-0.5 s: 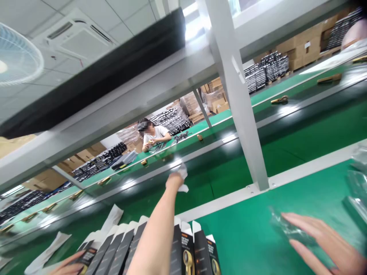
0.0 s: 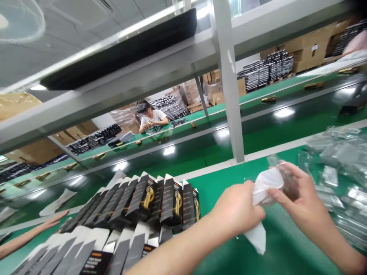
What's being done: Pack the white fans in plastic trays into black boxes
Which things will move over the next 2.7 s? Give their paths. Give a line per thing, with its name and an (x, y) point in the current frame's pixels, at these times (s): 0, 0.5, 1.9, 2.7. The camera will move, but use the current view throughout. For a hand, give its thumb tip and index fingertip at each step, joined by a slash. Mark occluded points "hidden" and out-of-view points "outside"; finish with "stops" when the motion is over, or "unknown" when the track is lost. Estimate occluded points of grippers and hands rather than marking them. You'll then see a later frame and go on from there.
white fan in a bag: (262, 202) (287, 255) (246, 223) (274, 207)
clear plastic tray: (284, 177) (297, 204) (253, 229) (279, 201)
black fan box: (191, 205) (191, 205) (191, 205) (221, 209)
left hand: (260, 211)/(260, 204) (229, 245)/(227, 237) (251, 220)/(241, 206) (220, 217)/(212, 204)
right hand: (272, 187)/(279, 164) (297, 233)/(289, 197) (259, 233)/(248, 208) (276, 199)/(269, 195)

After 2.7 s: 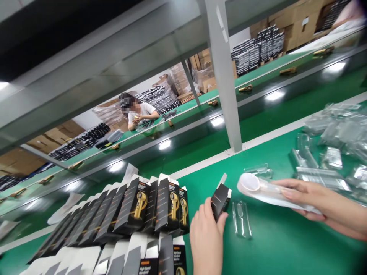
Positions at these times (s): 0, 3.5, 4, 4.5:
white fan in a bag: (272, 194) (246, 128) stops
black fan box: (220, 202) (229, 126) stops
white fan in a bag: hidden hidden (288, 208) (238, 201)
clear plastic tray: (241, 219) hidden (265, 173) (252, 213)

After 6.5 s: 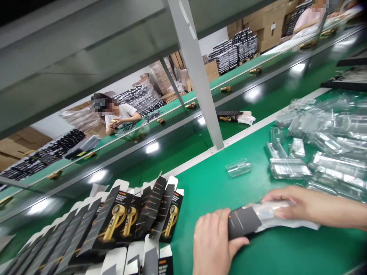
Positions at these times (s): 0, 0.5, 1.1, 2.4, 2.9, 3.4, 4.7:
white fan in a bag: (278, 215) (284, 219) (288, 222) hidden (306, 215) (284, 221) (268, 209)
clear plastic tray: (275, 209) (277, 213) (281, 216) hidden (329, 208) (294, 212) (266, 205)
black fan box: (236, 224) (242, 229) (241, 225) (262, 238) (237, 222) (244, 231) (247, 213)
left hand: (248, 242)/(227, 211) (253, 250)/(233, 214) (258, 256)/(232, 215) (246, 253)/(235, 225) (234, 240)/(218, 209) (245, 248)/(226, 216) (243, 231)/(228, 203)
right hand: (270, 206)/(263, 200) (277, 218)/(261, 213) (284, 217)/(267, 211) unknown

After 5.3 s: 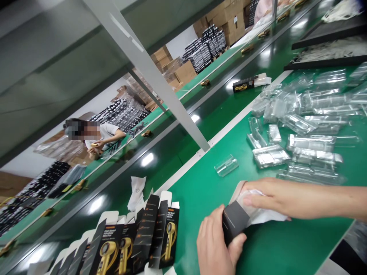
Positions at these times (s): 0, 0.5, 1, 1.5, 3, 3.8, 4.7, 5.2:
white fan in a bag: (258, 208) (235, 188) (178, 151) (217, 115) stops
black fan box: (232, 222) (210, 206) (165, 156) (203, 123) stops
white fan in a bag: (136, 194) (136, 194) (139, 191) (148, 173) (222, 208) (250, 181) (269, 222) (269, 185)
clear plastic tray: (227, 166) (227, 166) (225, 168) (223, 169) (233, 216) (258, 182) (279, 224) (275, 185)
black fan box: hidden hidden hidden hidden hidden (210, 231) (206, 248) (219, 223)
left hand: (242, 236)/(222, 208) (220, 224)/(201, 202) (135, 175)/(133, 177) (151, 165)/(152, 167) (224, 222)/(215, 203) (207, 252)/(195, 216) (251, 238)/(234, 207) (225, 238)/(207, 214)
right hand: (242, 199)/(245, 210) (221, 179)/(229, 189) (171, 143)/(174, 155) (228, 170)/(232, 172) (232, 225)/(221, 201) (252, 184)/(242, 172) (281, 235)/(251, 211) (274, 194)/(262, 182)

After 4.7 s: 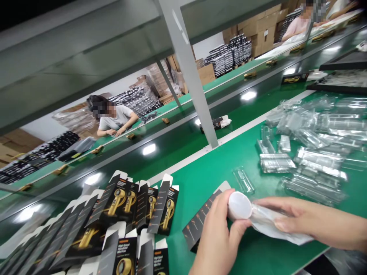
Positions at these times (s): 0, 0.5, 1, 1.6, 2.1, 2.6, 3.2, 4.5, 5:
white fan in a bag: (264, 217) (267, 187) (254, 210) (246, 217) (173, 147) (218, 119) stops
clear plastic tray: (274, 216) (275, 187) (262, 207) hidden hidden hidden hidden hidden hidden
black fan box: (204, 220) (216, 209) (216, 224) (230, 233) (170, 153) (191, 132) stops
clear plastic tray: (243, 180) (243, 180) (243, 180) (243, 180) (243, 180) (243, 180) (243, 180) (210, 162) (219, 158)
black fan box: (164, 206) (164, 206) (164, 206) (164, 206) (164, 206) (164, 206) (176, 194) (185, 182) (185, 182)
left hand: (246, 221)/(235, 193) (218, 224)/(206, 199) (228, 244)/(206, 215) (246, 256)/(222, 218) (194, 209)/(196, 198) unknown
right hand: (274, 222)/(249, 201) (274, 192)/(263, 183) (266, 215)/(259, 212) (250, 236)/(244, 227) (180, 147)/(181, 149) (184, 145)/(186, 144) (242, 188)/(225, 177) (215, 174)/(211, 165) unknown

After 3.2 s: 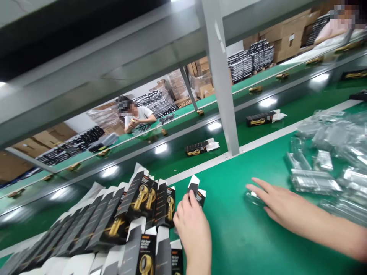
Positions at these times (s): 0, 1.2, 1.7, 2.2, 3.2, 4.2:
white fan in a bag: (139, 171) hidden hidden (255, 183) (253, 203) hidden
clear plastic tray: (256, 201) (232, 170) (246, 168) (279, 161) (265, 211) hidden
black fan box: (195, 197) (204, 186) (204, 186) (204, 186) (204, 186) (220, 185)
right hand: (268, 203)/(248, 188) (235, 182)/(231, 172) unknown

